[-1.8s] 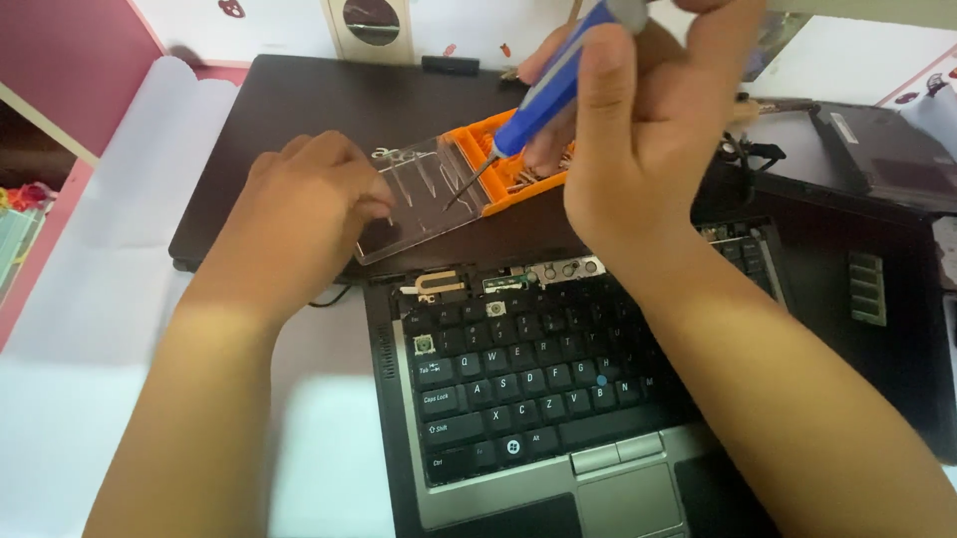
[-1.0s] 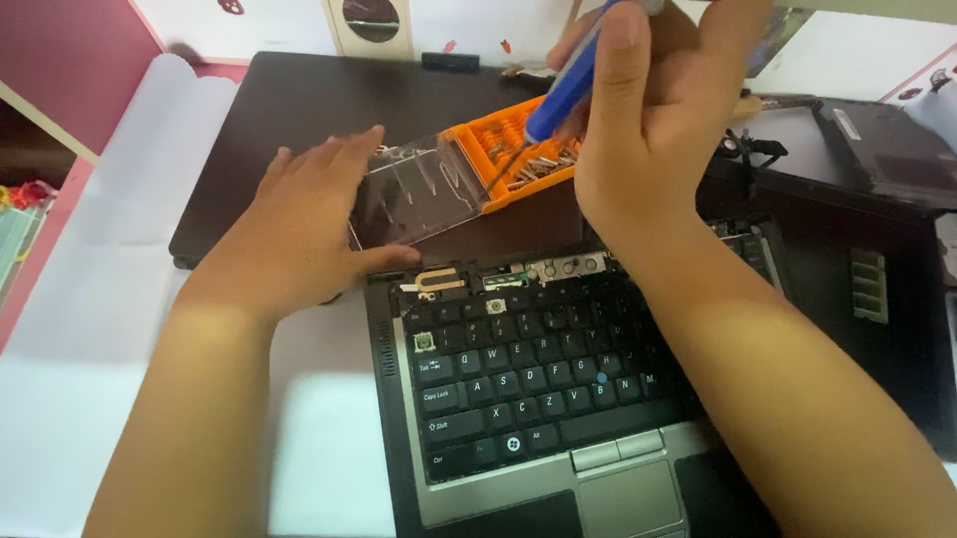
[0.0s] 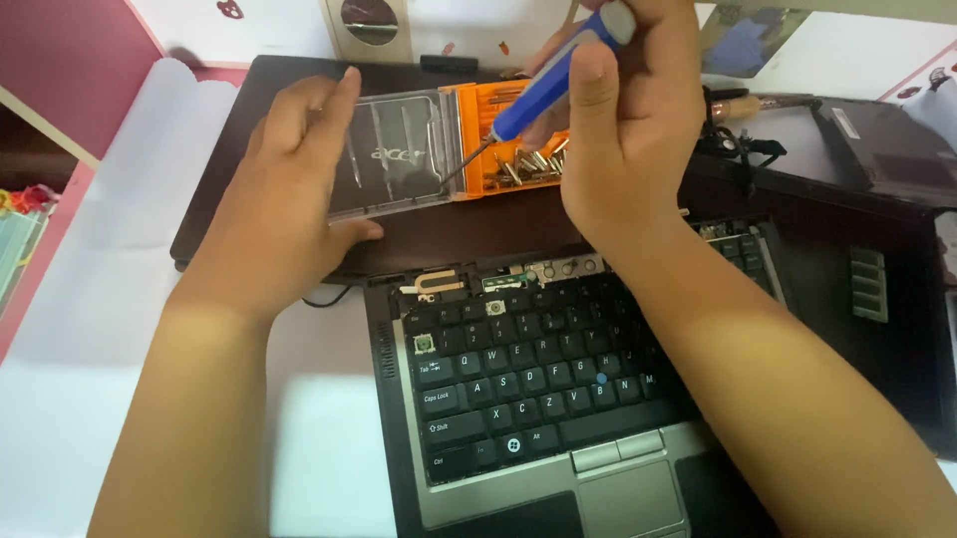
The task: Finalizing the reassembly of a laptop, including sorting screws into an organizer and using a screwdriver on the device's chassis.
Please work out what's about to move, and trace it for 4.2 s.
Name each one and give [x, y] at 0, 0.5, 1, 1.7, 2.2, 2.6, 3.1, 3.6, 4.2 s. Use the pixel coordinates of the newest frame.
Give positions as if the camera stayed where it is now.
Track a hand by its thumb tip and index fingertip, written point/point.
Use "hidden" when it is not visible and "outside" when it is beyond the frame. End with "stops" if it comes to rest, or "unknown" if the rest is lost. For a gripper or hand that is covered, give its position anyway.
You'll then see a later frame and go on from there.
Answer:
blue and grey screwdriver: [531, 102] [602, 86] [576, 96] [545, 117] [540, 123] [541, 120] [559, 107] [550, 122] [530, 133]
orange bit case with clear lid: [458, 142] [436, 149] stops
left hand: [372, 231]/[348, 76] [326, 230]/[326, 98] stops
right hand: [597, 54]/outside [670, 39]/outside [641, 48]/outside [589, 99]/[573, 45] [579, 112]/[566, 51] [586, 112]/[572, 50] [607, 102]/[597, 46] [610, 107]/[583, 40] [569, 122]/[544, 60]

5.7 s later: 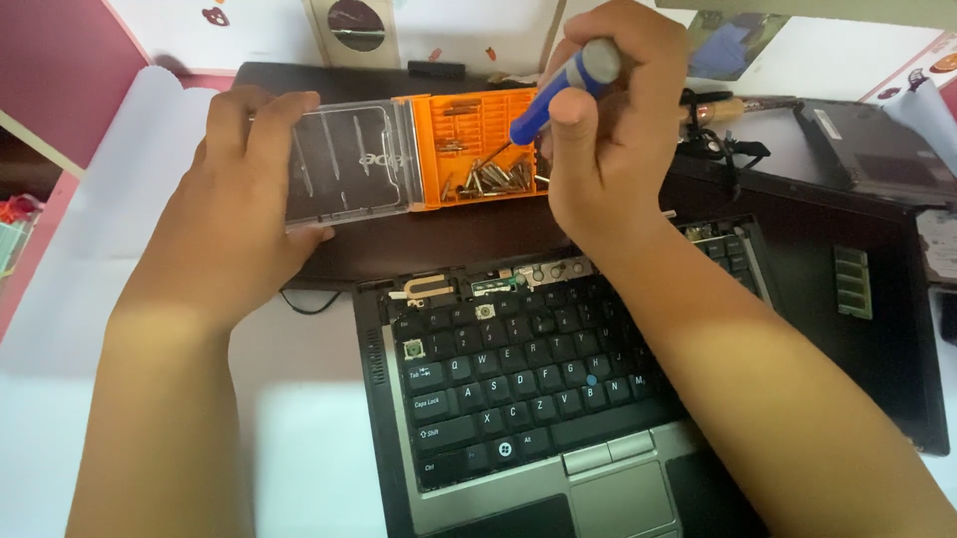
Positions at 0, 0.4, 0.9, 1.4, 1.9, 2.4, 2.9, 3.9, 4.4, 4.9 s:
blue and grey screwdriver: [538, 117] [522, 122] [542, 106] [569, 89] [543, 112] [512, 134] [502, 140] [498, 147] [499, 143] [505, 141]
right hand: [576, 114]/[573, 44] [572, 104]/[543, 29] [611, 90]/[590, 19] [650, 72]/[641, 1] [617, 78]/[598, 21] [559, 114]/[540, 47] [541, 129]/[521, 64] [533, 147]/[515, 73] [534, 140]/[515, 71] [544, 141]/[529, 69]

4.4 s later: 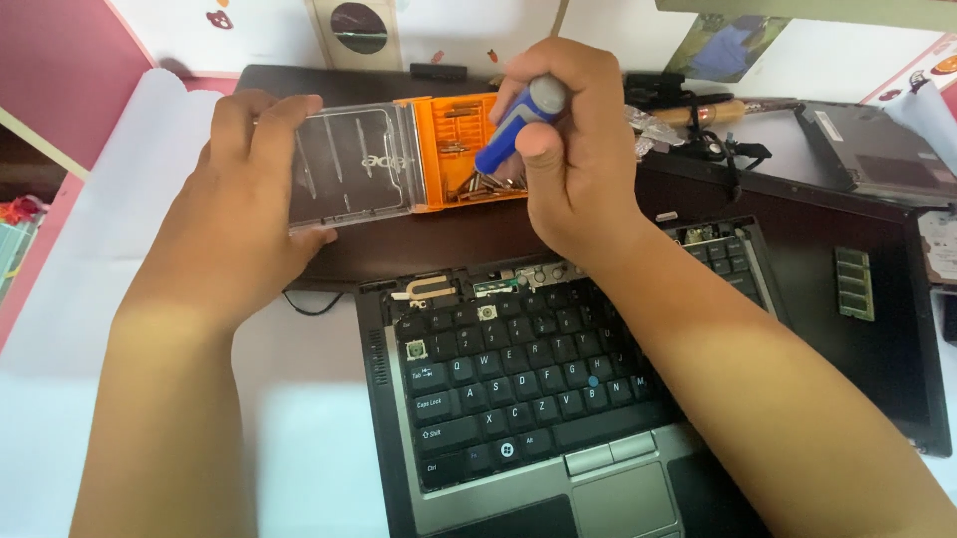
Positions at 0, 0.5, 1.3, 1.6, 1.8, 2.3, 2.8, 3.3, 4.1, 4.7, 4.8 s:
blue and grey screwdriver: [502, 143] [509, 141] [572, 87] [532, 118] [508, 143] [492, 158] [492, 159] [500, 154] [506, 144] [487, 164] [487, 165]
right hand: [537, 140]/[518, 72] [547, 141]/[532, 70] [644, 57]/[646, 10] [588, 90]/[579, 40] [544, 149]/[534, 76] [504, 179]/[497, 105] [505, 179]/[497, 110] [522, 168]/[518, 94] [540, 149]/[532, 76] [496, 188]/[489, 116] [496, 190]/[488, 118]

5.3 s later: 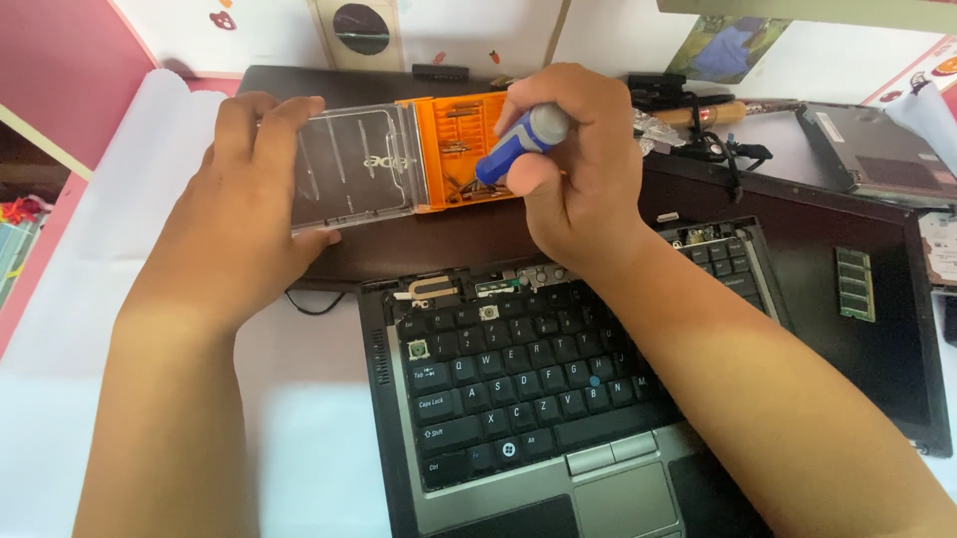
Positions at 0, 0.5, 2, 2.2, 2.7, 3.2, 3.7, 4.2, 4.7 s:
blue and grey screwdriver: [502, 157] [495, 159] [491, 165] [490, 165] [494, 162] [496, 159] [505, 160] [488, 205] [489, 210]
right hand: [526, 168]/[524, 95] [508, 180]/[507, 102] [504, 191]/[495, 123] [503, 197]/[494, 123] [507, 185]/[506, 108] [512, 189]/[509, 110] [523, 179]/[508, 119] [489, 194]/[477, 200] [475, 206]/[466, 218]

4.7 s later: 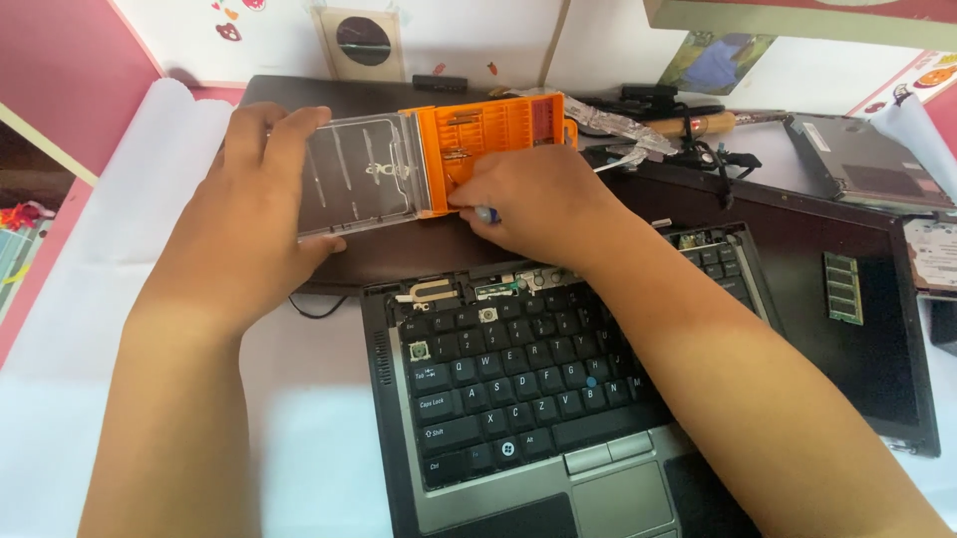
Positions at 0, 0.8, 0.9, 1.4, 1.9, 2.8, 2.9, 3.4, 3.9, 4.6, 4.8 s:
blue and grey screwdriver: [490, 215] [492, 199] [494, 199] [494, 208] [496, 208] [516, 180] [507, 193] [492, 206] [490, 213] [641, 130] [621, 134]
orange bit case with clear lid: [426, 163] [427, 161] [428, 162] [428, 161] [428, 162] [423, 195] [423, 194] [421, 185] stops
left hand: [328, 248]/[315, 117] [328, 248]/[315, 117] [328, 248]/[316, 117] [328, 247]/[316, 118] [330, 246]/[318, 116] [356, 273]/[337, 162] [371, 268]/[352, 174] [411, 201]/[410, 208] [424, 193]/[413, 214] [408, 193]/[409, 204] [412, 192]/[414, 200]
right hand: [476, 211]/[467, 223] [470, 214]/[472, 204] [470, 212]/[467, 206] [478, 214]/[463, 215] [477, 213]/[461, 215] [456, 187]/[453, 184] [453, 202]/[450, 205] [441, 208]/[452, 178] [441, 214]/[448, 186] [908, 57]/[742, 31] [883, 56]/[751, 52]

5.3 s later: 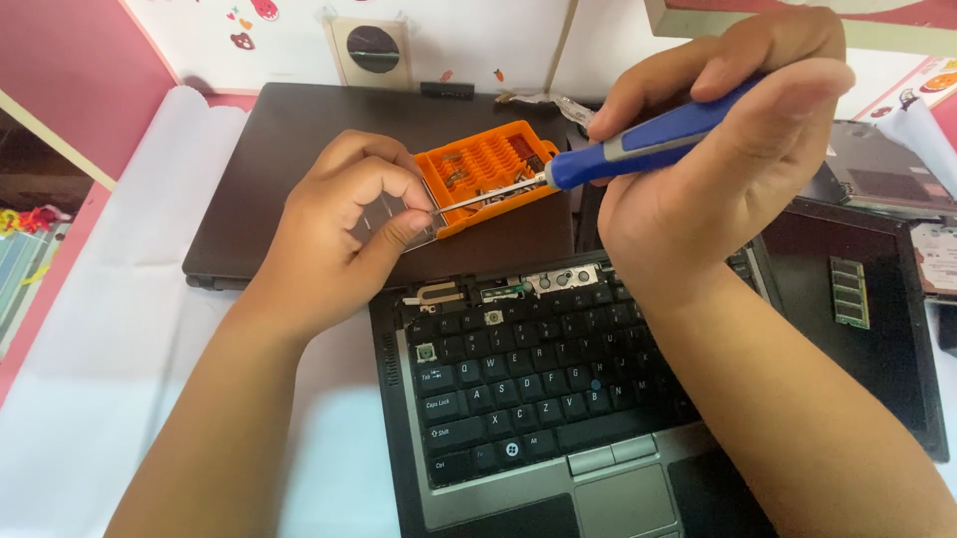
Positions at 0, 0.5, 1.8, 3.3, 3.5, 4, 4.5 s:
blue and grey screwdriver: [603, 161] [601, 160] [610, 140] [608, 145] [609, 143] [608, 139] [520, 128]
tiny dark screw: [432, 212] [434, 213] [370, 281] [404, 271] [404, 270] [414, 256] [382, 148]
left hand: [424, 208]/[424, 215] [420, 209]/[424, 213] [376, 273]/[373, 269] [395, 267]/[399, 263] [395, 267]/[399, 263] [403, 253]/[407, 255] [351, 164]/[346, 174]
right hand: [821, 79]/[715, 83] [825, 79]/[711, 83] [726, 46]/[696, 28] [722, 53]/[696, 30] [723, 55]/[695, 27] [717, 54]/[696, 26] [580, 87]/[592, 97]

